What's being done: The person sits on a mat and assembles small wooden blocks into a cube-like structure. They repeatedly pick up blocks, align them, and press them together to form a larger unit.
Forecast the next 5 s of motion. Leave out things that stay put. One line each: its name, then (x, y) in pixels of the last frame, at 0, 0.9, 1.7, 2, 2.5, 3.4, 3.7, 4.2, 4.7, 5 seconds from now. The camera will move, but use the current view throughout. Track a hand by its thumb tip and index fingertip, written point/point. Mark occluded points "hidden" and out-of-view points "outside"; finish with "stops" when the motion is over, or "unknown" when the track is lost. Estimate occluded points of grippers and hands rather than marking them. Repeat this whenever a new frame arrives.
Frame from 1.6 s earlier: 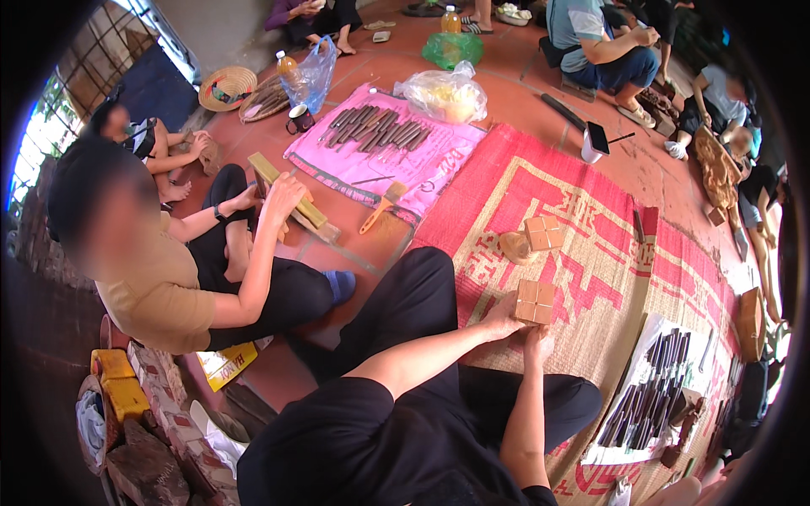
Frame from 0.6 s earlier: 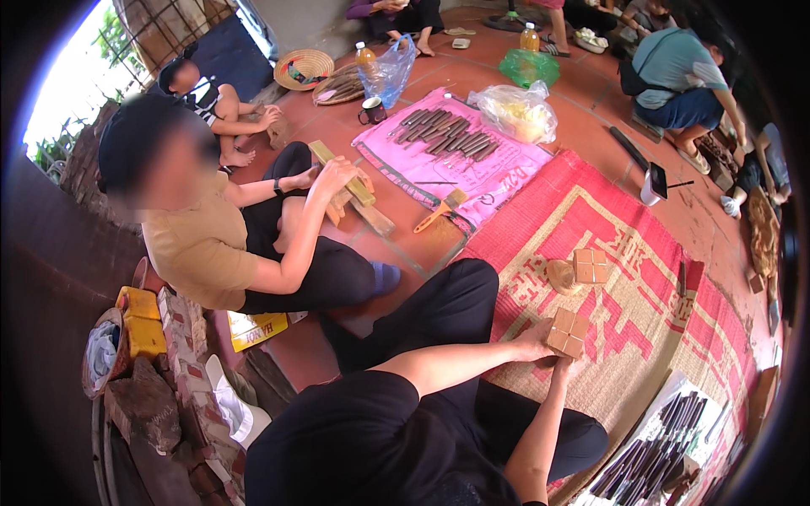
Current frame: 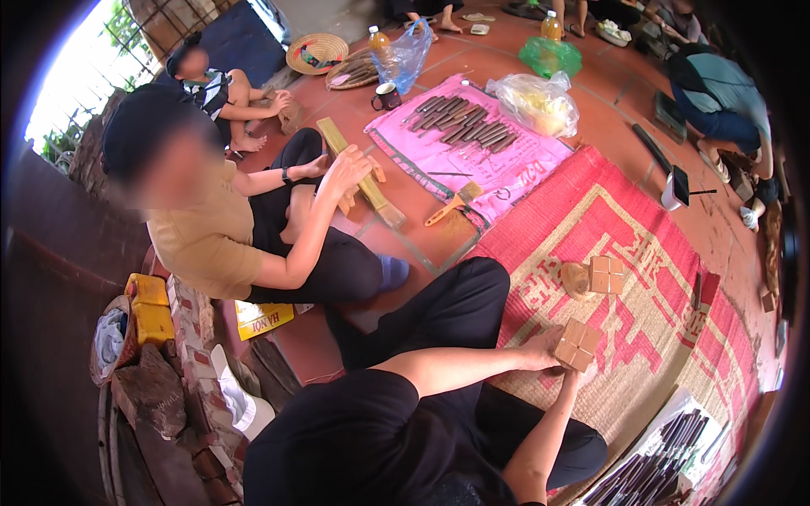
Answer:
left hand: (572, 366)/(579, 331) (571, 364)/(576, 335) (329, 146)/(319, 129) (283, 85)/(269, 80) (548, 357)/(559, 335) (574, 367)/(582, 332) stops

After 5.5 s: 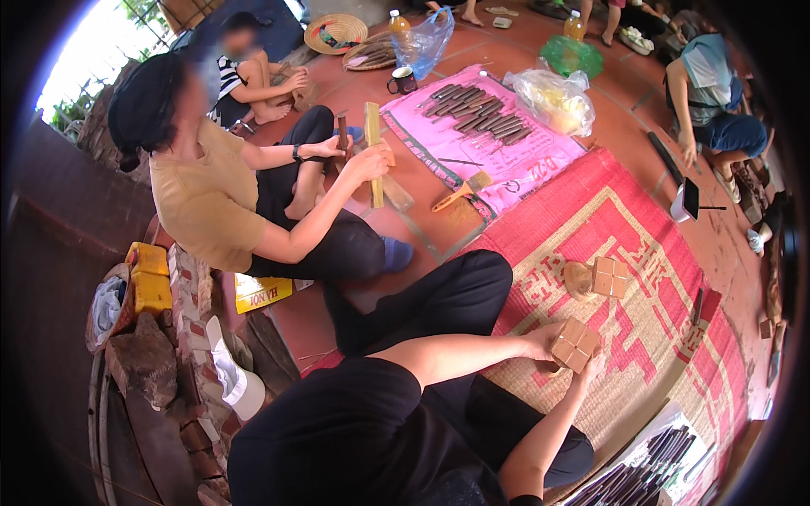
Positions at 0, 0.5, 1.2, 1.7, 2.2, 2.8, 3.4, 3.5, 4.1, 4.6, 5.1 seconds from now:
left hand: (570, 369)/(583, 332) (568, 368)/(580, 331) (571, 366)/(581, 333) (569, 366)/(578, 332) (564, 366)/(578, 331) (558, 362)/(567, 339) (564, 363)/(576, 331) (564, 364)/(574, 332) (564, 363)/(576, 328) (569, 362)/(579, 331) (569, 369)/(580, 335)
right hand: (593, 344)/(592, 336) (586, 339)/(583, 336) (587, 344)/(585, 340) (581, 343)/(584, 340) (583, 345)/(584, 344) (571, 349)/(576, 347) (576, 353)/(582, 348) (578, 352)/(584, 347) (580, 348)/(582, 347) (587, 345)/(590, 343) (581, 353)/(582, 353)

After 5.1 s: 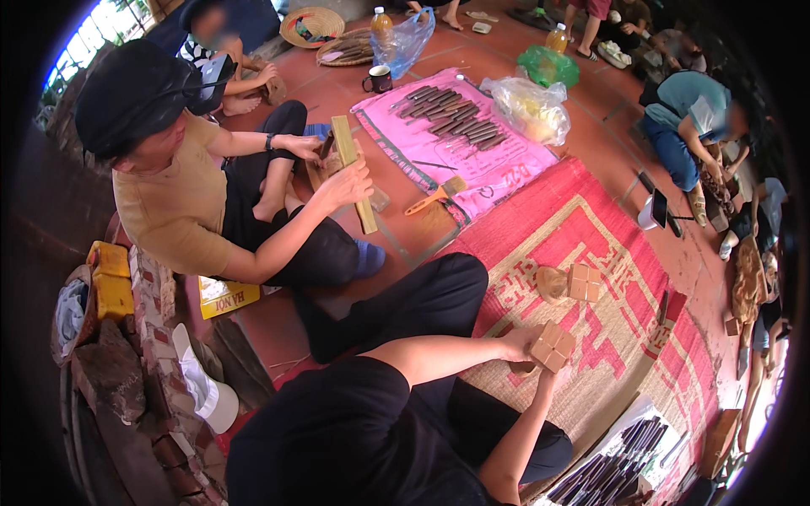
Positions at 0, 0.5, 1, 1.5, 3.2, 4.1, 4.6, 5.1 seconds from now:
carved wooden figure with square grooved base: (551, 348) (533, 341) (535, 332) (531, 333) (535, 333) (536, 321) (531, 324) (527, 315)
small folded piece of sandpaper: hidden hidden hidden hidden (540, 357) (536, 360) (545, 367) (534, 341)
left hand: (545, 364)/(554, 332) (530, 356)/(536, 340) (530, 348)/(535, 337) (528, 351)/(535, 339) (530, 347)/(534, 336) (533, 336)/(536, 322) (527, 338)/(529, 319) (525, 334)/(531, 313)
right hand: (553, 349)/(553, 348) (533, 361)/(537, 357) (527, 366)/(529, 361) (527, 363)/(534, 354) (532, 366)/(536, 361) (526, 368)/(527, 371) (542, 364)/(543, 365) (529, 359)/(533, 354)

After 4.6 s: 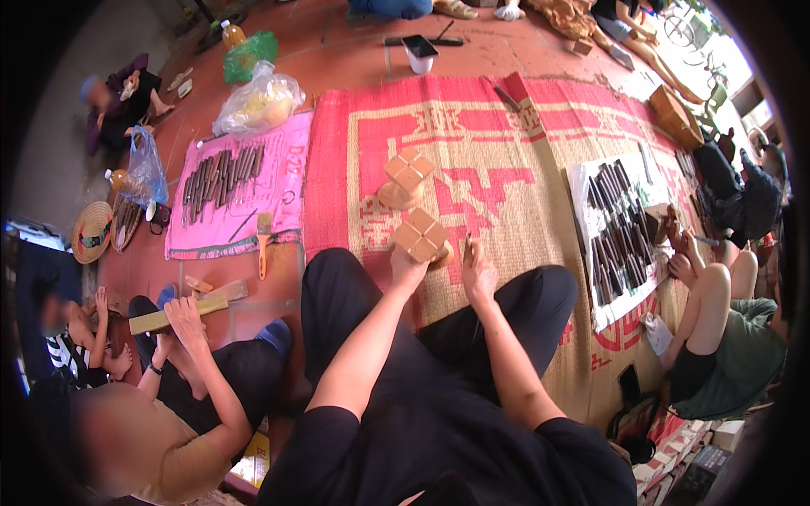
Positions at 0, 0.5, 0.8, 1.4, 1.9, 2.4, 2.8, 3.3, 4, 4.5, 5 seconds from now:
carved wooden figure with square grooved base: (423, 238) (411, 238) stops
small folded piece of sandpaper: (471, 248) (442, 242) (434, 240) (439, 240) (441, 236) (437, 239) (445, 237) (439, 241) (440, 243) (444, 232) (431, 235)
right hand: (465, 250)/(469, 248) (456, 257)/(453, 250) (446, 259)/(443, 244) (449, 256)/(448, 248) (448, 256)/(445, 244) (444, 259)/(446, 244) (448, 260)/(453, 242) (444, 262)/(449, 248) (449, 261)/(449, 252) (450, 251)/(450, 241) (442, 258)/(442, 250)

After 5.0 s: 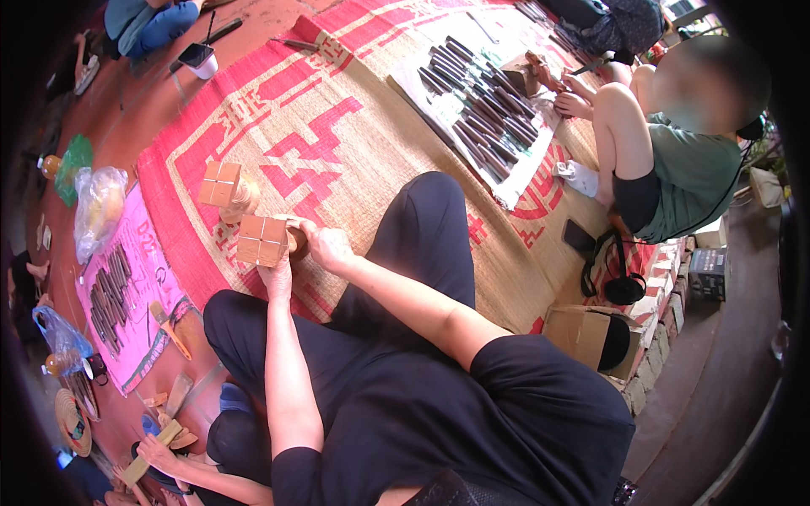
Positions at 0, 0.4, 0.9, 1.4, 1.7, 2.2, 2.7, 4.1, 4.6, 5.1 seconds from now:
small folded piece of sandpaper: (291, 220) (296, 218) (294, 221) (303, 221) (302, 220) (307, 204) (298, 218) (286, 220) stops
right hand: (314, 235)/(309, 227) (311, 231)/(308, 219) (313, 235)/(312, 227) (313, 233)/(312, 225) (313, 232)/(313, 227) (315, 217)/(315, 213) (314, 228)/(312, 221) (304, 229)/(301, 225) (297, 233)/(287, 225) (297, 230)/(289, 224)

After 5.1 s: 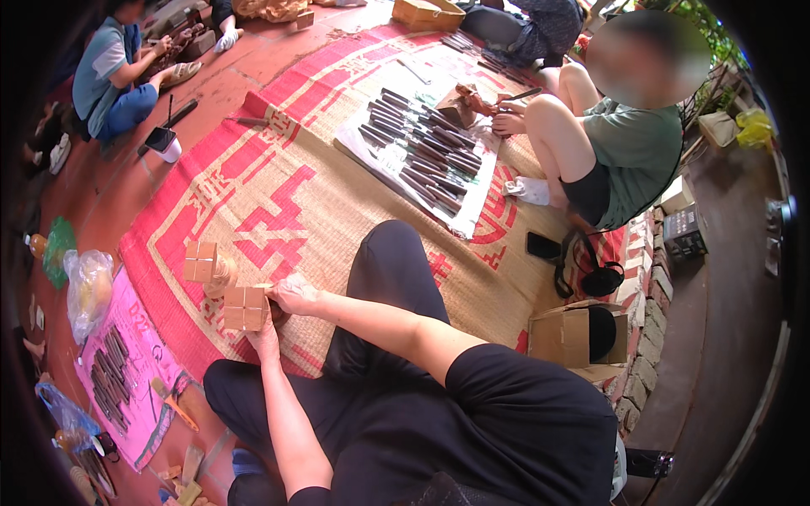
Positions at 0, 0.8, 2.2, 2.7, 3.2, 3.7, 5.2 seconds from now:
small folded piece of sandpaper: (267, 288) (284, 281) (284, 277) (274, 279) (266, 279) (287, 284) (309, 265)
right hand: (277, 296)/(268, 291) (292, 284)/(288, 282) (289, 278)/(284, 278) (279, 279)/(275, 278) (273, 285)/(266, 287) (294, 284)/(284, 285) (311, 270)/(308, 267)

